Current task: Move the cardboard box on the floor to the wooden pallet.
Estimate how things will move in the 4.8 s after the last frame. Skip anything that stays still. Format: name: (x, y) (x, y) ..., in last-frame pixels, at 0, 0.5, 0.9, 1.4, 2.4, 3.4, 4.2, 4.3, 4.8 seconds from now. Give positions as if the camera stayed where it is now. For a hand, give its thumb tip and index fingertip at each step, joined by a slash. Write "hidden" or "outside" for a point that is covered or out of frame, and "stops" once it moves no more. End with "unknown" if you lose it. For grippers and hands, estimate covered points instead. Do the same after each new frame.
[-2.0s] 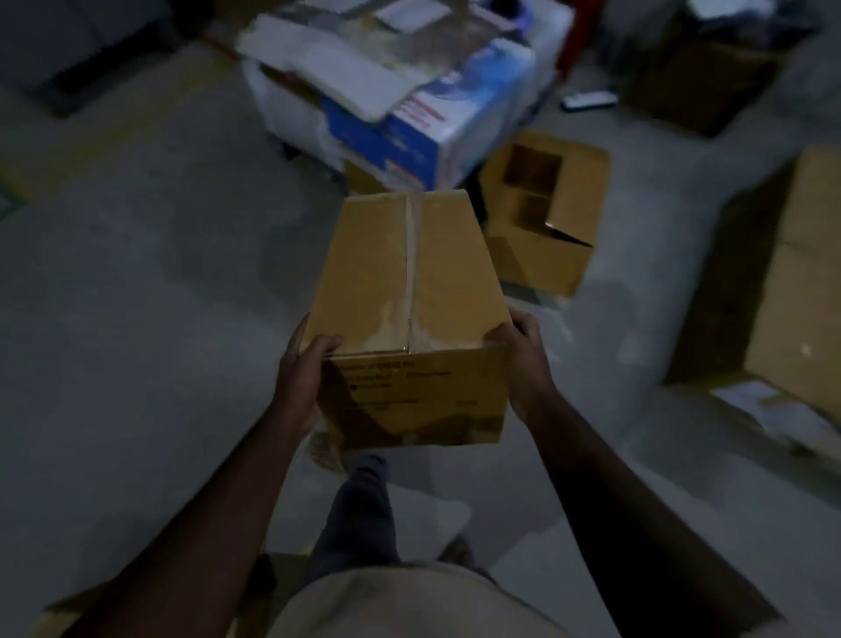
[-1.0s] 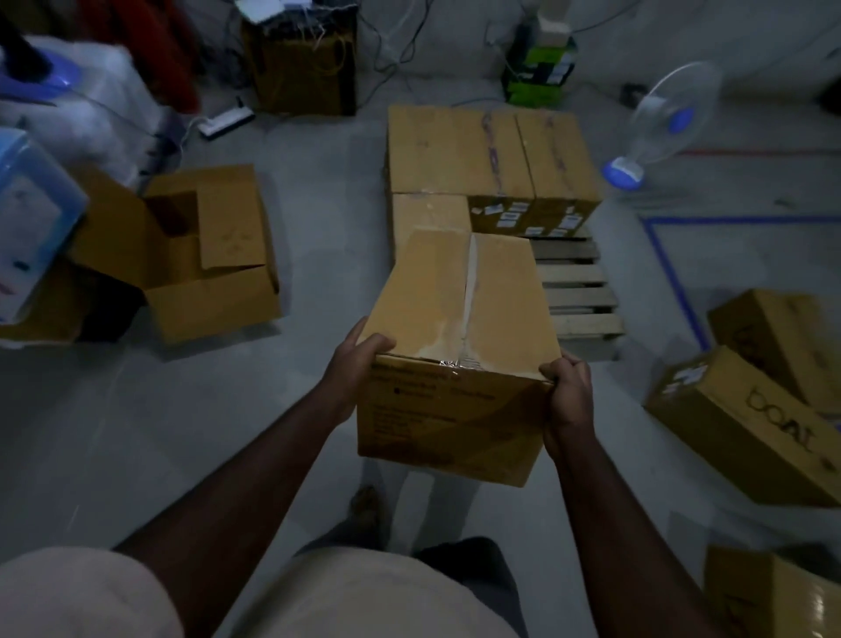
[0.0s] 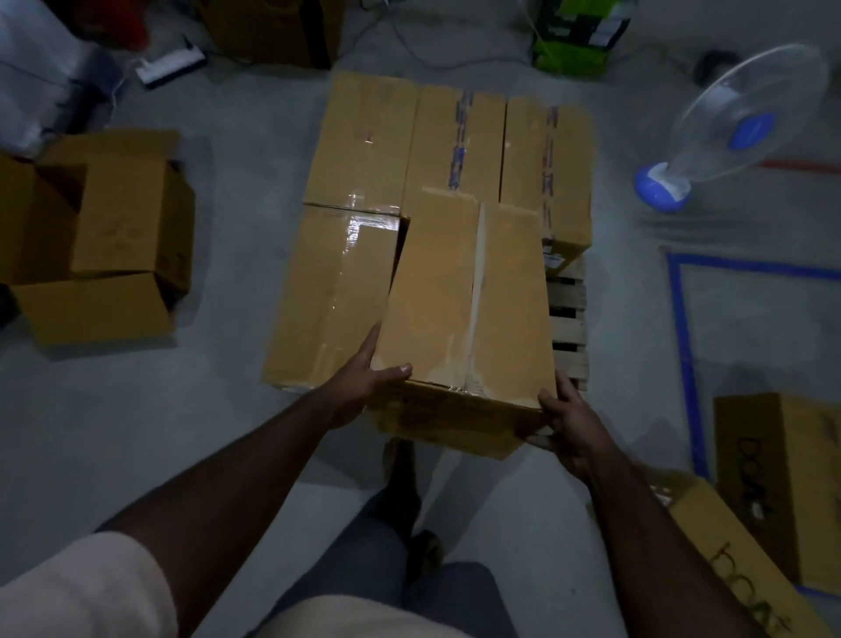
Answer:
cardboard box with pale tape seam: (467, 322) (457, 307) (444, 310) (442, 311) stops
left hand: (412, 372)/(387, 324) (422, 375)/(402, 340) (410, 384)/(377, 351) (390, 406)/(376, 364) (421, 396)/(415, 368) outside outside outside outside
right hand: (541, 396)/(545, 363) (518, 385)/(523, 361) (486, 397)/(494, 374) (461, 402)/(492, 365) (475, 386)/(480, 367) outside outside outside outside

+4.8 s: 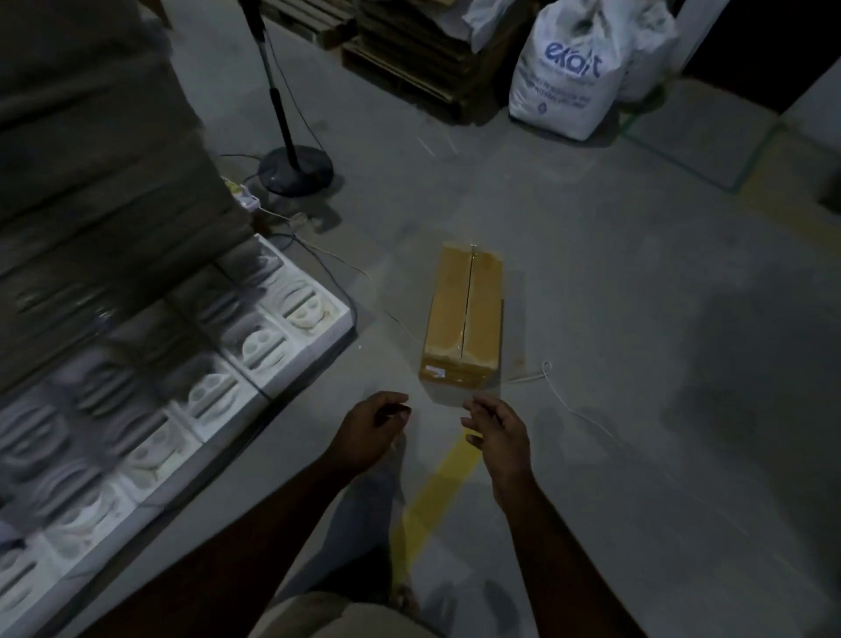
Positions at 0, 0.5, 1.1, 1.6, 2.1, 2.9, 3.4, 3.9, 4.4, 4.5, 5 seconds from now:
narrow taped cardboard box: (464, 313) (464, 313) (461, 315) (489, 304) (559, 340) outside hidden hidden hidden hidden outside
left hand: (405, 416)/(405, 404) (454, 309)/(448, 304) (457, 337)/(427, 334) (483, 271)/(474, 268) (562, 268)/(548, 266) outside unknown
right hand: (472, 408)/(471, 398) (482, 321)/(478, 317) (473, 337)/(492, 344) (522, 295)/(525, 295) (606, 337)/(611, 348) outside unknown

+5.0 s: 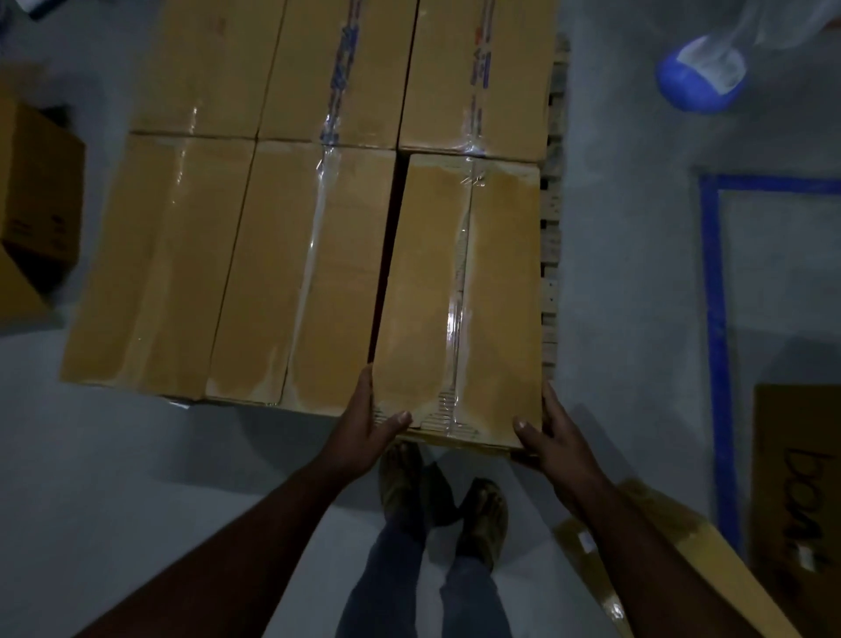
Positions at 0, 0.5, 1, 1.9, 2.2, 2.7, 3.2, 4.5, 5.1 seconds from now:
boAt cardboard box with blue-printed tape: (683, 566) (683, 566) (683, 566) (683, 566) (683, 566) (683, 566) (683, 566) (683, 566) outside
left hand: (411, 413)/(387, 363) (381, 425)/(356, 365) (378, 432)/(364, 365) (378, 428)/(369, 371) (378, 430)/(372, 372) (378, 429)/(374, 372) (381, 426)/(376, 370) (628, 625)/(635, 607) outside/(747, 585)
right hand: (515, 418)/(530, 373) (493, 420)/(514, 377) (464, 434)/(511, 377) (472, 407)/(512, 359) (475, 404)/(516, 361) (485, 411)/(514, 377) (489, 422)/(519, 388) outside outside

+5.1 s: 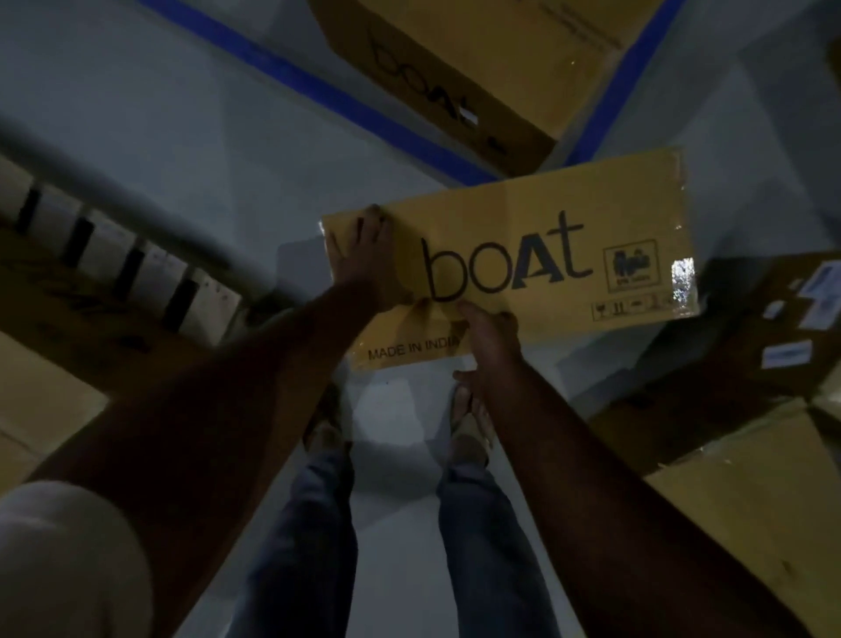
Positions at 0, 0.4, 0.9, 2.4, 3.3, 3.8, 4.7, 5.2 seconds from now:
boAt cardboard box with blue-printed tape: (513, 260) (519, 263) (518, 317) outside outside outside outside outside
left hand: (421, 296)/(383, 215) (406, 270)/(366, 201) (391, 331)/(370, 319) unknown
right hand: (456, 300)/(496, 312) (457, 305)/(487, 331) (419, 342)/(504, 368) unknown

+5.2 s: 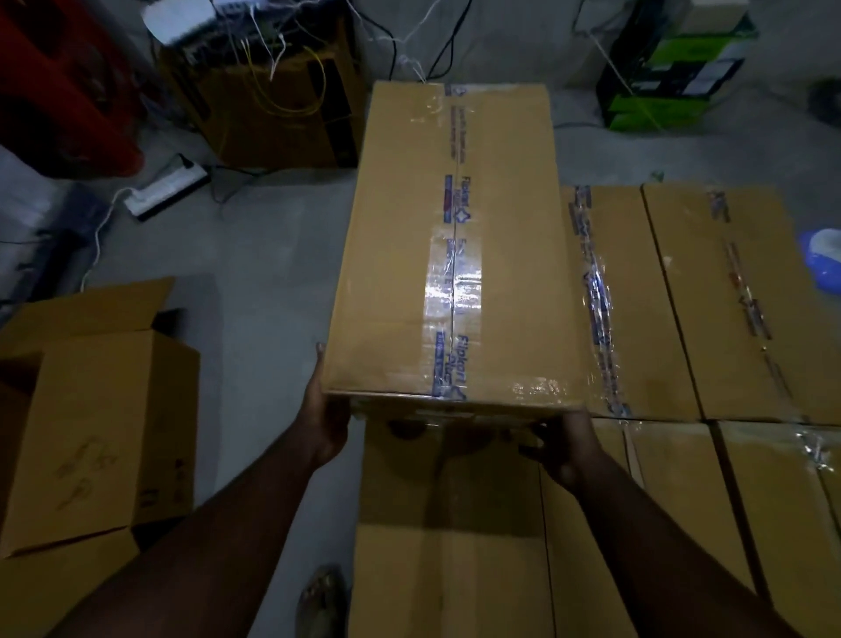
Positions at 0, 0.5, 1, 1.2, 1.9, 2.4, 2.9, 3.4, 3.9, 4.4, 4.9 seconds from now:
left hand: (340, 349)/(372, 355) (362, 365)/(380, 366) (355, 360)/(374, 362) (360, 362)/(378, 364) outside unknown
right hand: (552, 388)/(527, 388) (546, 384)/(523, 378) (549, 382)/(525, 377) (553, 380)/(525, 376) outside unknown

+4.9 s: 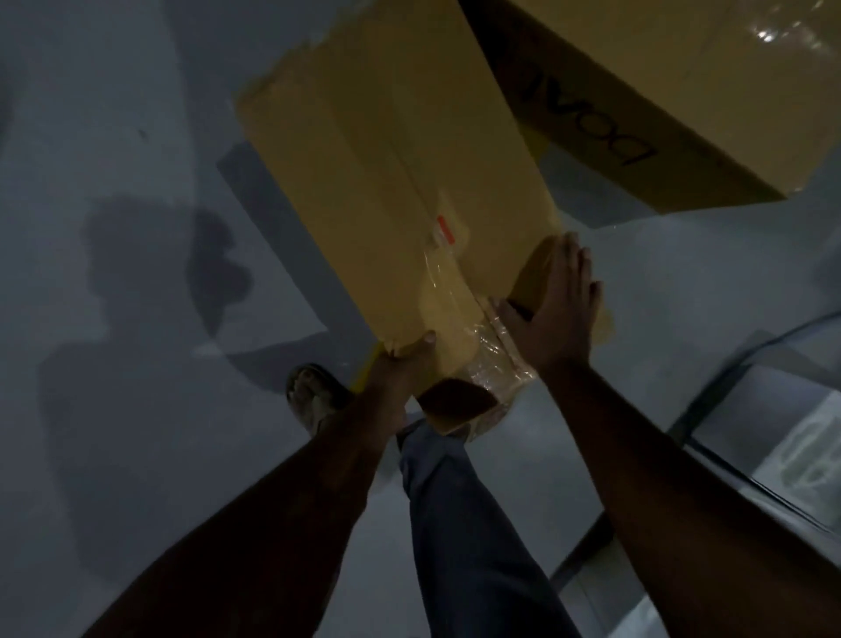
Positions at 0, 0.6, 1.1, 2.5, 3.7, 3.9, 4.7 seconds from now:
clear-taped cardboard box with red mark: (414, 204) (33, 374) hidden hidden hidden hidden hidden
left hand: (430, 339)/(412, 346) outside unknown
right hand: (499, 298)/(567, 247) (281, 436)/(290, 308) unknown

